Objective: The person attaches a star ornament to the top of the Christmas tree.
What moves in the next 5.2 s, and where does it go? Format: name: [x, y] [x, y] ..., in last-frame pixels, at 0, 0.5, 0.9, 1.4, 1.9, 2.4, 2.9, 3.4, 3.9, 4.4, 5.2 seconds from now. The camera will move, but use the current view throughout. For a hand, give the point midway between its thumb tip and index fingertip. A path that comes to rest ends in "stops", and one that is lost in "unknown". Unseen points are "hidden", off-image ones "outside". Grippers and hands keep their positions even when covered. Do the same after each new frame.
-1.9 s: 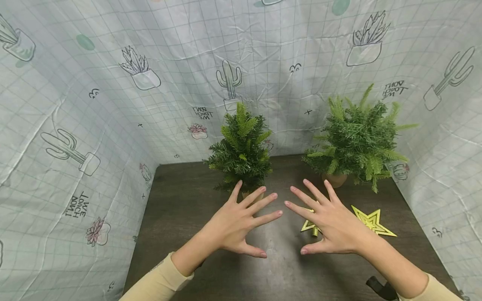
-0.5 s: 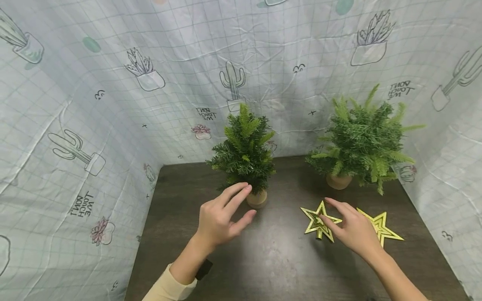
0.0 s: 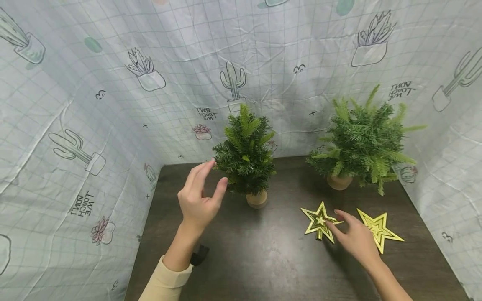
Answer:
small dark green Christmas tree: [246, 154] [246, 154] [246, 154] [246, 154] [246, 153] [243, 155] [238, 157] [233, 162] [229, 168] stops
gold star tree topper: [320, 221] [320, 221] [320, 221] [320, 220] [321, 219] [323, 214] [324, 205] [321, 198] [318, 193] [317, 184] [314, 170]
left hand: [229, 169] [228, 157] [232, 154] [235, 155] [234, 154] [234, 154] [229, 155] [225, 162] [219, 168] stops
right hand: [337, 215] [340, 225] [336, 229] [333, 233] [335, 234] [339, 229] [339, 220] [337, 213] [335, 209] [336, 201] [334, 187]

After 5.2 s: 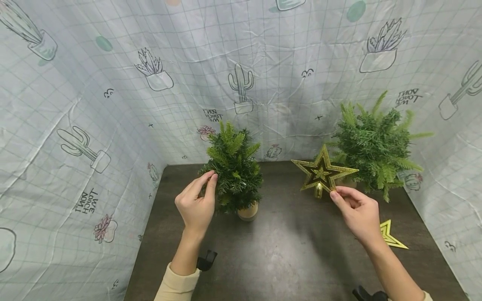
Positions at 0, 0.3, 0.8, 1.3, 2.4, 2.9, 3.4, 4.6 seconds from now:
gold star tree topper: [322, 174] [321, 168] [316, 158] [309, 145] [292, 117] [285, 101] [268, 91] [229, 81]
right hand: [339, 192] [338, 186] [336, 178] [328, 167] [313, 139] [304, 126] [290, 116] [256, 107]

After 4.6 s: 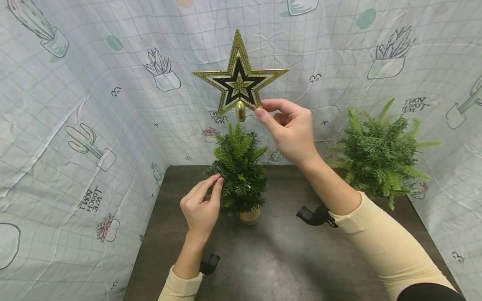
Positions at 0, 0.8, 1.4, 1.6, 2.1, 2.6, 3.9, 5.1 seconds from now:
gold star tree topper: [240, 84] [232, 91] [234, 91] [236, 91] [232, 103] [231, 107] [242, 109] [242, 109]
left hand: [229, 177] [229, 177] [229, 177] [229, 177] [229, 178] [230, 178] [228, 182] [270, 201]
right hand: [265, 111] [259, 116] [262, 116] [261, 118] [259, 124] [258, 127] [272, 129] [341, 166]

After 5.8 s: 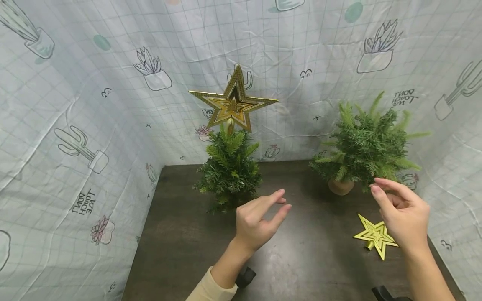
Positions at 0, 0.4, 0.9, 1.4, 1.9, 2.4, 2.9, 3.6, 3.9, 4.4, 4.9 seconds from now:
left hand: [294, 198] [304, 196] [315, 188] [326, 181] [341, 171] [354, 163] [365, 152] [373, 149] stops
right hand: [382, 185] [396, 198] [400, 216] [397, 233] [400, 244] [399, 249] [394, 248] [390, 248] [389, 249] [388, 250] [395, 249]

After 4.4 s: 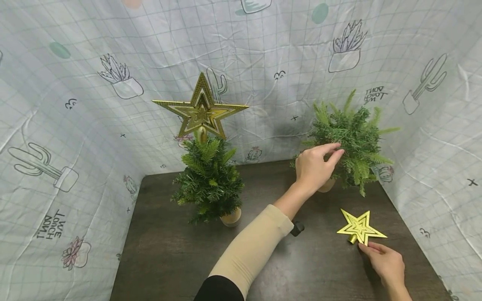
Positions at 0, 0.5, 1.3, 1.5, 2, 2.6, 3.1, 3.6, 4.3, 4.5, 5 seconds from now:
bushy light green Christmas tree: [345, 142] [344, 143] [340, 150] [340, 153] [331, 160] [325, 168] [321, 172] stops
gold star tree topper: [359, 227] [363, 225] [396, 210] [402, 206] [414, 194] [423, 180] [424, 170] [409, 159] [391, 147] [389, 144] [387, 135]
left hand: [349, 147] [350, 147] [347, 149] [344, 152] [336, 159] [328, 167] [323, 172] [320, 175] [316, 175] stops
right hand: [371, 242] [377, 241] [406, 227] [411, 223] [423, 214] [431, 202] [434, 192] [419, 183] [405, 171] [403, 167] [401, 158]

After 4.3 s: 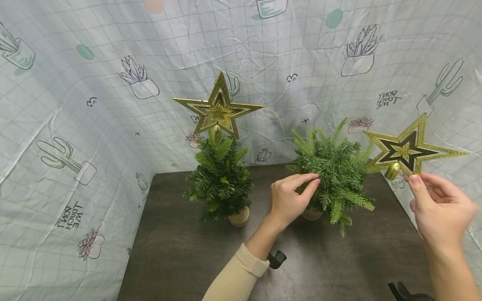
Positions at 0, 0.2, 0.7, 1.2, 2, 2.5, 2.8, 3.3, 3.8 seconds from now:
gold star tree topper: [404, 150] [402, 147] [400, 138] [394, 129] [376, 120] [365, 116] [361, 118] [358, 123] [352, 128]
right hand: [418, 175] [417, 172] [414, 162] [408, 153] [390, 142] [377, 138] [374, 139] [371, 141] [369, 145]

